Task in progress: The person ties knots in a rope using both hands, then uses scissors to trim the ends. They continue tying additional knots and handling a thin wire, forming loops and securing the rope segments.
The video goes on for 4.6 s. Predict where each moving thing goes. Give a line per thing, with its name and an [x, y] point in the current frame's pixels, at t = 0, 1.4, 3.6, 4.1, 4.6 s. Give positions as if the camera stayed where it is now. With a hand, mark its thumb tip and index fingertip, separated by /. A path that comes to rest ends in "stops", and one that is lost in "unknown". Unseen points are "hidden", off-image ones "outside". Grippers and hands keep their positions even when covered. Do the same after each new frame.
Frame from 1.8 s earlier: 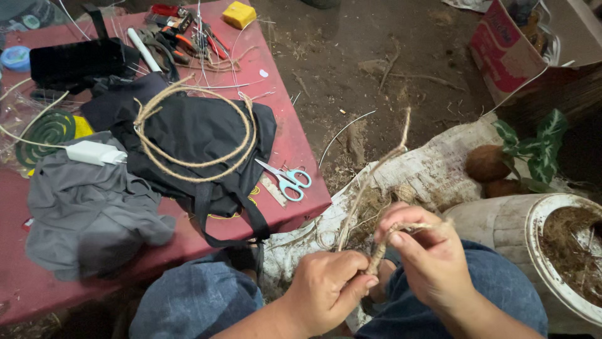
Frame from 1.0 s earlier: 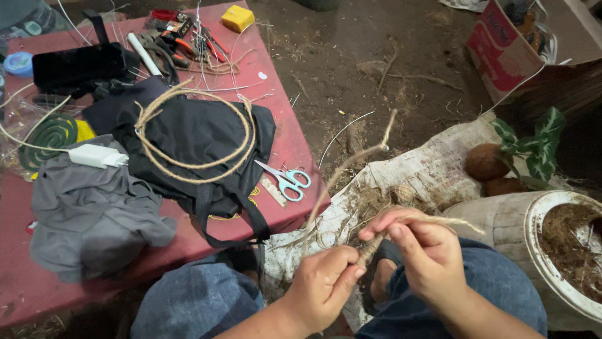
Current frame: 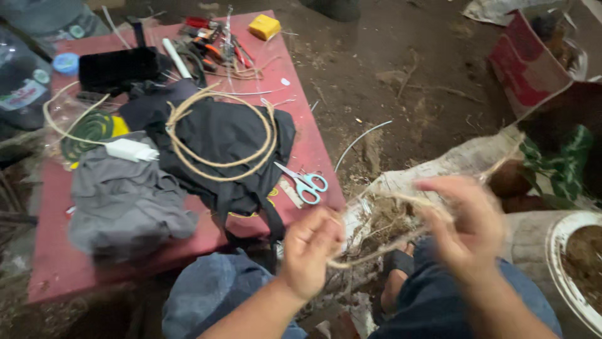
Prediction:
twine-wrapped wire: [362, 259] [240, 186] [168, 225] stops
long thin hooked metal wire: hidden hidden [362, 191] [441, 215] [407, 202]
left hand: [332, 222]/[339, 238] [177, 151]/[180, 142] unknown
right hand: [425, 205]/[429, 186] [283, 145]/[285, 159] [376, 208]/[380, 208] [460, 226]/[463, 239] [479, 305]/[472, 304]

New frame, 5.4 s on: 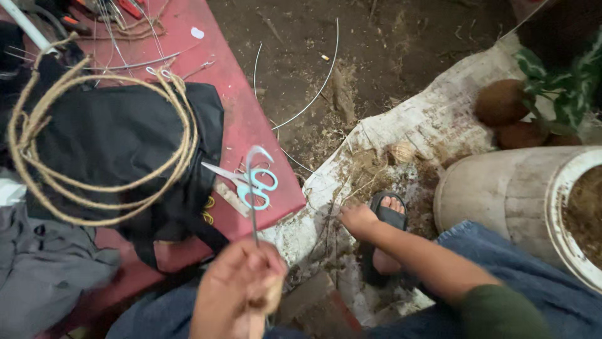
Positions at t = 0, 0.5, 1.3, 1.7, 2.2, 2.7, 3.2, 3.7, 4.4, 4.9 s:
long thin hooked metal wire: [256, 247] [293, 289] [301, 256] [254, 288] [281, 320] outside outside [132, 335] [425, 299] outside
loose jute twine strand: [362, 188] [353, 205] [328, 295] [303, 302] [336, 308] [360, 316] hidden hidden hidden hidden
left hand: [253, 259]/[271, 268] [300, 307]/[306, 317] [324, 269]/[339, 266] [276, 262]/[296, 266] [313, 318]/[326, 313] outside/[353, 316] outside/[43, 304] outside outside outside
right hand: [349, 228]/[340, 220] [325, 229]/[326, 224] [334, 315]/[344, 315] outside outside/[348, 323] outside outside/[306, 304] outside [435, 307]/[422, 304] [371, 327]/[361, 332]

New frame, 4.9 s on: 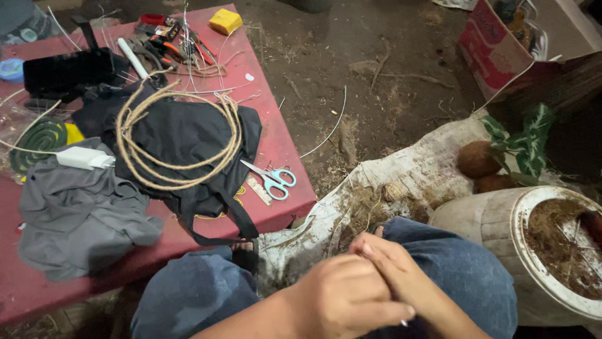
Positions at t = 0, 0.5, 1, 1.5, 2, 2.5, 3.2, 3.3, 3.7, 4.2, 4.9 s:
long thin hooked metal wire: [400, 318] [331, 247] [313, 231] [318, 236] [321, 238] [322, 242] [326, 265] [327, 266] [331, 260] [334, 267] [336, 266]
loose jute twine strand: hidden [361, 238] [323, 238] [325, 239] [325, 237] [326, 238] [323, 248] [324, 249] [333, 249] [339, 242] [342, 244]
left hand: [387, 317]/[402, 314] [331, 254]/[343, 242] [312, 242]/[321, 223] [315, 249]/[326, 230] [314, 241]/[330, 227] [313, 233]/[323, 235] [318, 235]/[339, 238] [323, 238]/[339, 240] [328, 241]/[337, 249] [332, 241]/[338, 248] [334, 241]/[338, 248]
right hand: [367, 246]/[360, 260] [379, 241]/[378, 235] [335, 247]/[336, 235] [330, 242]/[335, 233] [332, 242]/[330, 231] [334, 250]/[333, 231] [326, 246]/[322, 235] [326, 249]/[323, 235] [335, 269]/[330, 254] [341, 268]/[344, 257] [352, 260]/[352, 255]

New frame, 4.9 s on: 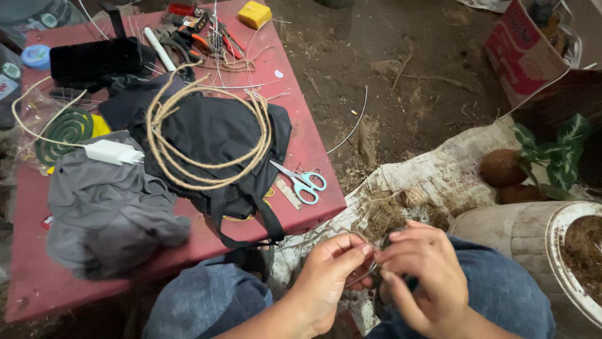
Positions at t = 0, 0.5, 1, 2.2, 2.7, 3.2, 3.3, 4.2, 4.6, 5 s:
long thin hooked metal wire: [365, 273] [370, 272] [376, 280] [383, 257] [376, 261] [376, 272] [386, 264] [386, 268] [380, 269] [370, 271]
loose jute twine strand: [375, 252] [378, 256] [382, 261] [388, 253] [380, 259] [394, 255] [395, 256] [387, 261] [390, 261] [378, 269]
left hand: [364, 248]/[368, 254] [369, 249]/[370, 253] [378, 261]/[384, 270] [376, 261]/[383, 275] [371, 263]/[375, 271] [376, 260]/[386, 260] [379, 262]/[388, 263] [387, 279]/[380, 278] [372, 266]/[368, 265] [367, 258]/[364, 259]
right hand: [389, 270]/[391, 266] [391, 266]/[396, 261] [390, 264]/[395, 257] [396, 249]/[396, 247] [392, 254]/[390, 251] [403, 248]/[405, 245] [404, 248]/[406, 246] [391, 251]/[395, 250] [396, 266]/[404, 250] [393, 274]/[398, 270]

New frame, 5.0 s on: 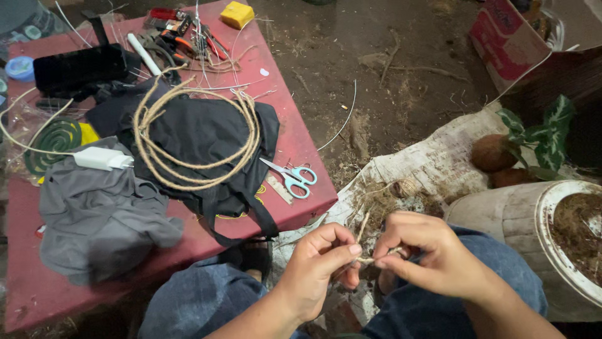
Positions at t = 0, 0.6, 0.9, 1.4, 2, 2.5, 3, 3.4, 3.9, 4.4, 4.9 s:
long thin hooked metal wire: [359, 262] [369, 258] [370, 262] [374, 265] [354, 272] [360, 257] [359, 252] [361, 250] [362, 251] [361, 247] [359, 244]
loose jute twine strand: [367, 259] [372, 249] [373, 251] [378, 256] [366, 265] [364, 253] [364, 247] [364, 245] [372, 247] [367, 243] [370, 239]
left hand: [355, 249]/[353, 250] [362, 256]/[360, 255] [369, 267]/[363, 261] [366, 265]/[370, 264] [354, 255]/[359, 261] [356, 253]/[356, 259] [357, 252]/[356, 254] [362, 255]/[359, 253] [359, 256]/[362, 254] [359, 248]/[356, 246] [360, 244]/[355, 242]
right hand: [381, 263]/[385, 258] [382, 251]/[384, 249] [382, 253]/[373, 250] [379, 251]/[378, 252] [377, 269]/[377, 263] [372, 259]/[377, 251] [373, 254]/[381, 247] [372, 248]/[365, 251] [370, 250]/[365, 248] [373, 243]/[363, 244] [370, 244]/[366, 238]

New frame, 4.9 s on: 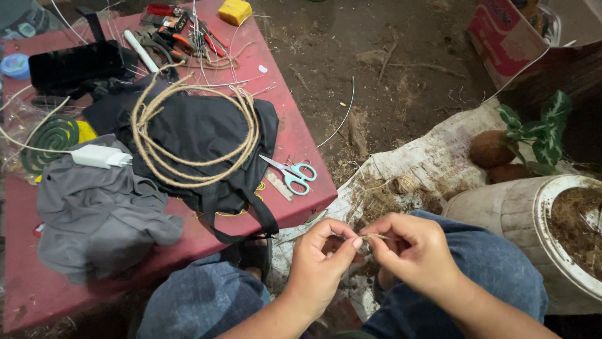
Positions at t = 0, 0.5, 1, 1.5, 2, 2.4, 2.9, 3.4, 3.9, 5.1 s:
long thin hooked metal wire: [360, 241] [361, 243] [365, 249] [363, 271] [361, 254] [354, 269] hidden hidden hidden [368, 295]
loose jute twine strand: [371, 236] [374, 238] [374, 237] [378, 260] [375, 245] [391, 260] [372, 222] [360, 214] [344, 211] [384, 297]
left hand: [360, 241]/[356, 239] [356, 243]/[350, 241] [368, 263]/[356, 245] [358, 274]/[343, 279] [358, 261]/[349, 266] [344, 263]/[338, 280] [362, 314]/[346, 312] [341, 303]/[334, 299] [336, 301]/[332, 292] [370, 308]/[363, 306]
right hand: [371, 241]/[367, 235] [372, 247]/[370, 244] [378, 241]/[373, 246] [388, 233]/[399, 230] [384, 235]/[392, 239] [435, 258]/[433, 278] [412, 259]/[431, 282] [413, 265]/[428, 286] [423, 235]/[430, 258] [423, 233]/[436, 265]

